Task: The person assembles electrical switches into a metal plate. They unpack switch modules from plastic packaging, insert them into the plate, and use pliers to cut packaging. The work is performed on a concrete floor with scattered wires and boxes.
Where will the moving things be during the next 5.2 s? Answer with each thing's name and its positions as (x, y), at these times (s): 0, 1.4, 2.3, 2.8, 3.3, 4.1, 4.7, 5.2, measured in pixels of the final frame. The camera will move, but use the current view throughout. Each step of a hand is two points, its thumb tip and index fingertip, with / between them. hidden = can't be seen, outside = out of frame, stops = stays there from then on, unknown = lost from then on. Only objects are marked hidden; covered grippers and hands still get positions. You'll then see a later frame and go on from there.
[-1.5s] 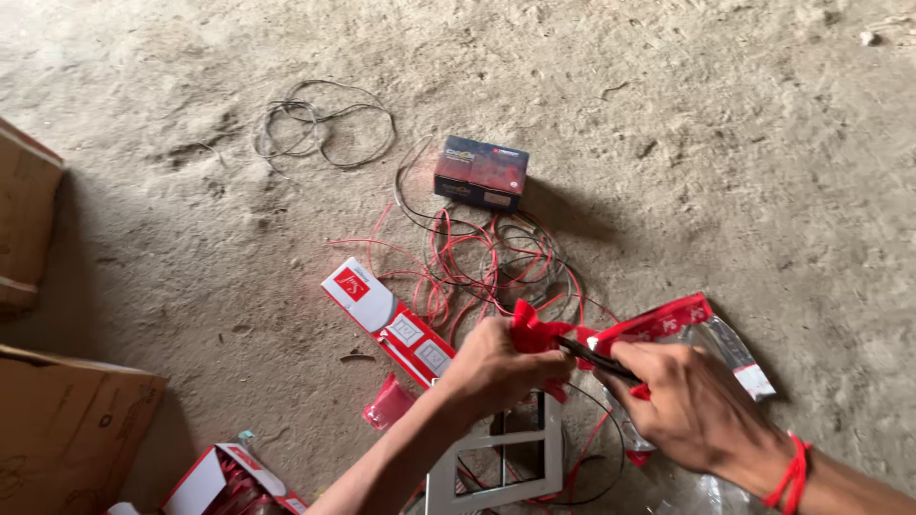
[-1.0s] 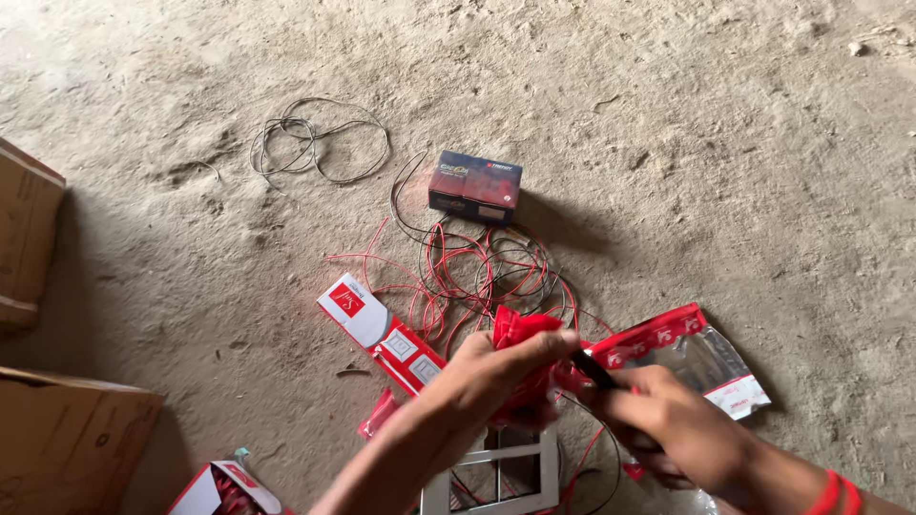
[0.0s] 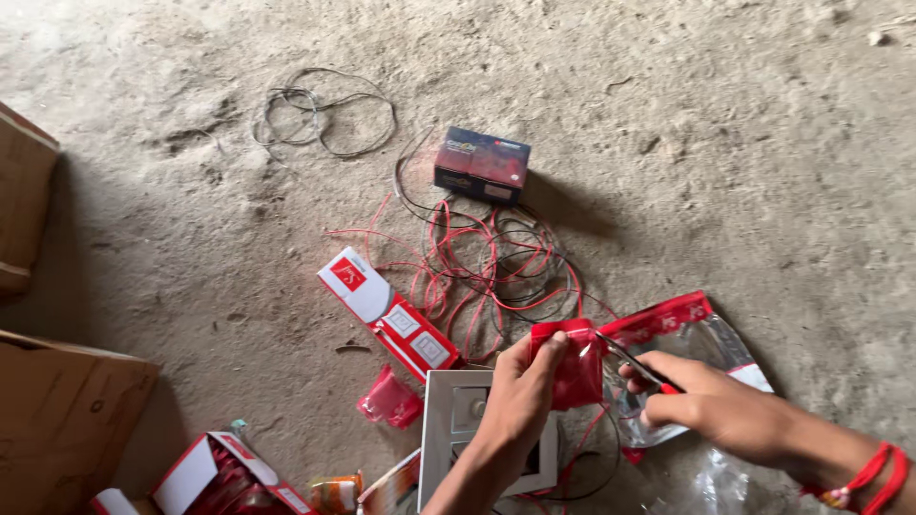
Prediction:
red-handled pliers: (651, 378) (617, 437) stops
small red plastic switch wrapper: (570, 362) (579, 359) (585, 345) (584, 355) (584, 346) (588, 362) (596, 348) (591, 337)
white switch module: hidden hidden hidden hidden hidden (579, 386) (582, 367) (585, 351)
left hand: (558, 335)/(579, 337) (580, 343)/(531, 316) (572, 348)/(557, 349) (584, 353)/(567, 344) (589, 366)/(575, 343) (576, 367)/(587, 363) (567, 341)/(583, 336) (566, 330)/(577, 315)
right hand: (640, 408)/(620, 377) (611, 353)/(593, 360) (597, 365)/(609, 362) (600, 349)/(580, 364) (587, 353)/(596, 354) (609, 359)/(629, 360) (580, 356)/(601, 344) (595, 352)/(603, 330)

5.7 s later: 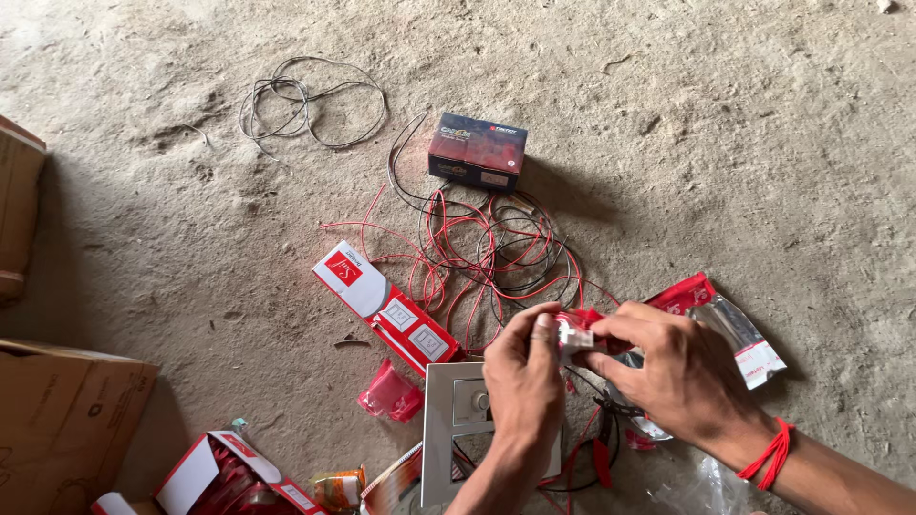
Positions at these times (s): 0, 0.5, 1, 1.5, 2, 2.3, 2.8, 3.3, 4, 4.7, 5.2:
grey metal switch plate with knob: (484, 429) (484, 429) (484, 429) (484, 429) (484, 429) (484, 429) (484, 429) (484, 429) (495, 430) (563, 387) (587, 407)
small red plastic switch wrapper: (578, 326) (559, 316) (537, 304) stops
white switch module: (575, 338) (598, 303) (580, 329) (568, 354) (572, 346) (565, 360) (568, 362) (564, 367) (579, 376) (577, 381) (595, 385)
left hand: (545, 317)/(556, 307) (484, 306)/(484, 285) (562, 347)/(557, 335) (574, 388)/(540, 354) (552, 350)/(545, 319) (552, 361)/(549, 335) (550, 344)/(552, 333) (549, 350)/(549, 339) (475, 391)/(460, 361) (515, 336)/(505, 342) (540, 341)/(545, 352)
right hand: (584, 359)/(597, 335) (598, 326)/(593, 318) (596, 354)/(570, 344) (590, 361)/(558, 331) (593, 353)/(568, 354) (573, 374)/(545, 356) (576, 361)/(539, 336) (572, 368)/(533, 342) (582, 365)/(564, 356) (584, 375)/(562, 357) (601, 383)/(587, 358)

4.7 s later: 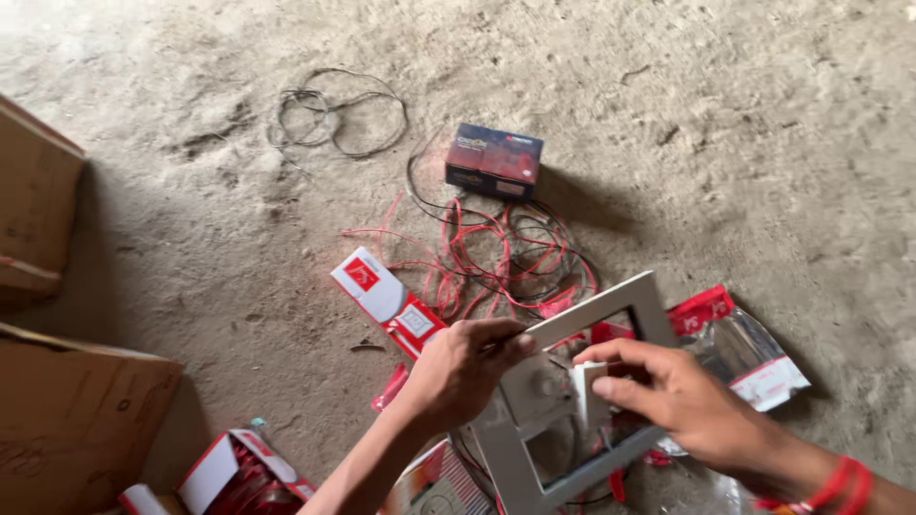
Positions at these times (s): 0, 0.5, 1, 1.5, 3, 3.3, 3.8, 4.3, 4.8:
grey metal switch plate with knob: (575, 398) (602, 419) (608, 419) (606, 418) (618, 468) (642, 372) (602, 386) (597, 369) (599, 363)
white switch module: (590, 392) (608, 397) (605, 393) (600, 393) (624, 436) (668, 326) (636, 355) (641, 352) (651, 352)
left hand: (527, 344)/(517, 351) (552, 350)/(558, 361) (553, 355)/(565, 358) (548, 352)/(562, 360) (562, 364)/(563, 360) (555, 350)/(525, 334) (590, 387)/(575, 376) (594, 383)/(558, 348) (595, 389)/(520, 332)
right hand: (597, 386)/(575, 367) (614, 394)/(600, 368) (610, 390)/(607, 357) (608, 411)/(593, 359) (620, 471)/(591, 356) (624, 358)/(666, 280) (616, 387)/(640, 327) (633, 376)/(635, 323) (629, 382)/(668, 320)

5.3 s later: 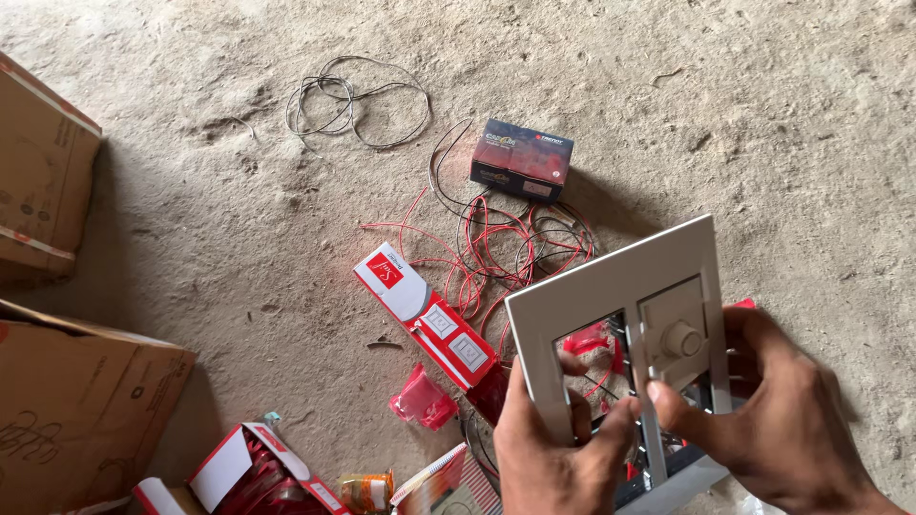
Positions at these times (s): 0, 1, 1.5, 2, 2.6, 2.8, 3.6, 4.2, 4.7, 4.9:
grey metal switch plate with knob: (633, 376) (610, 406) (610, 414) (611, 408) (598, 422) (595, 415) (629, 437) (634, 442) (634, 449) (641, 450)
white switch module: (684, 372) (636, 367) (634, 375) (635, 375) (627, 398) (624, 390) (644, 406) (645, 412) (645, 421) (650, 418)
left hand: (632, 407)/(584, 362) (609, 373)/(476, 321) (609, 379)/(438, 324) (617, 373)/(458, 309) (608, 387)/(464, 334) (601, 379)/(467, 323) (618, 413)/(536, 298) (618, 416)/(536, 302) (620, 427)/(539, 302) (619, 429)/(551, 298)
right hand: (655, 394)/(709, 331) (641, 365)/(629, 327) (650, 356)/(636, 340) (655, 352)/(639, 342) (645, 374)/(630, 355) (642, 363)/(628, 351) (644, 377)/(619, 365) (644, 391)/(610, 361) (636, 402)/(617, 361) (655, 421)/(626, 368)

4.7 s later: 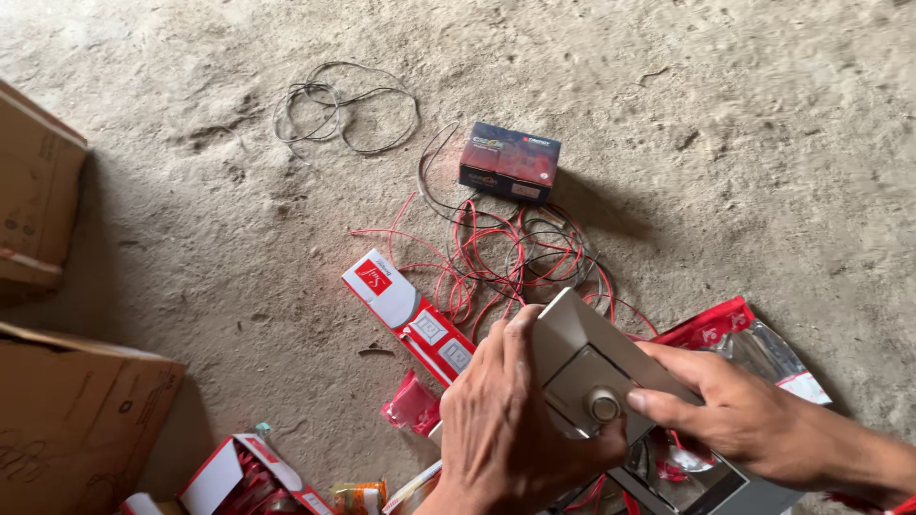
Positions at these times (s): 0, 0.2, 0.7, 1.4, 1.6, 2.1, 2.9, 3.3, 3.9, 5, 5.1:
grey metal switch plate with knob: (625, 451) (632, 451) (623, 451) (662, 447) (657, 435) (629, 354) (614, 384) (629, 387) (629, 415) (644, 377) (647, 382)
white switch module: (635, 422) (641, 418) (636, 421) (656, 405) (647, 390) (597, 314) (590, 347) (590, 351) (585, 390) (605, 346) (608, 351)
left hand: (610, 429)/(527, 306) (609, 431)/(540, 301) (599, 439)/(543, 295) (601, 395)/(576, 364) (584, 369)/(579, 388) (527, 311)/(546, 343) (491, 307)/(522, 345) (538, 318)/(476, 293) (576, 359)/(559, 366) (540, 389)/(546, 317) (519, 401)/(518, 321)
right hand: (627, 403)/(608, 361) (646, 421)/(618, 368) (633, 411)/(609, 365) (638, 367)/(630, 339) (641, 357)/(625, 313) (701, 297)/(697, 309) (732, 334)/(703, 338) (729, 328)/(697, 322) (708, 335)/(681, 334) (727, 309)/(699, 312) (744, 315)/(713, 318)

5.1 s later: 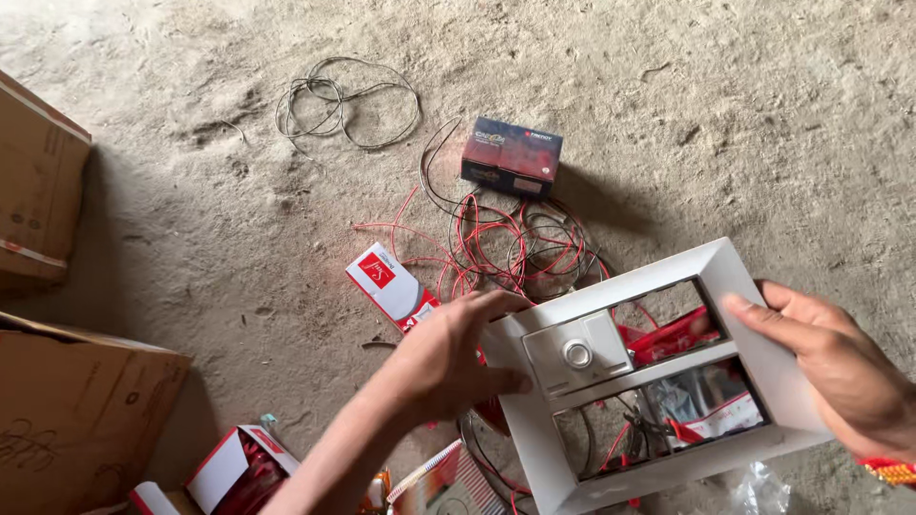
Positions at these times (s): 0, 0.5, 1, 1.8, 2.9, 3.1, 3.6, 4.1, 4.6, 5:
grey metal switch plate with knob: (647, 373) (645, 375) (630, 392) (438, 337) (465, 379) (483, 379) (546, 416) (539, 429) (499, 412) (477, 389)
white switch module: (608, 343) (603, 349) (590, 368) hidden hidden hidden (521, 400) (521, 414) hidden hidden
larger red plastic module packet: hidden hidden hidden (498, 405) (504, 402) (587, 385) (799, 343) (694, 381) (697, 399) (693, 403)
left hand: (521, 392)/(520, 314) (546, 367)/(524, 299) (569, 322)/(549, 311) (471, 250)/(421, 288) (499, 296)/(472, 316) (510, 292)/(482, 310) (564, 323)/(560, 345) (563, 346)/(554, 366) (535, 347)/(523, 355) (498, 314)/(500, 297)
right hand: (743, 307)/(712, 311) (727, 298)/(701, 302) (723, 318)/(701, 319) (605, 360)/(604, 347) (527, 394)/(521, 378) (606, 341)/(598, 333) (788, 315)/(778, 289) (733, 364)/(713, 333) (732, 391)/(718, 360) (725, 392)/(720, 363)

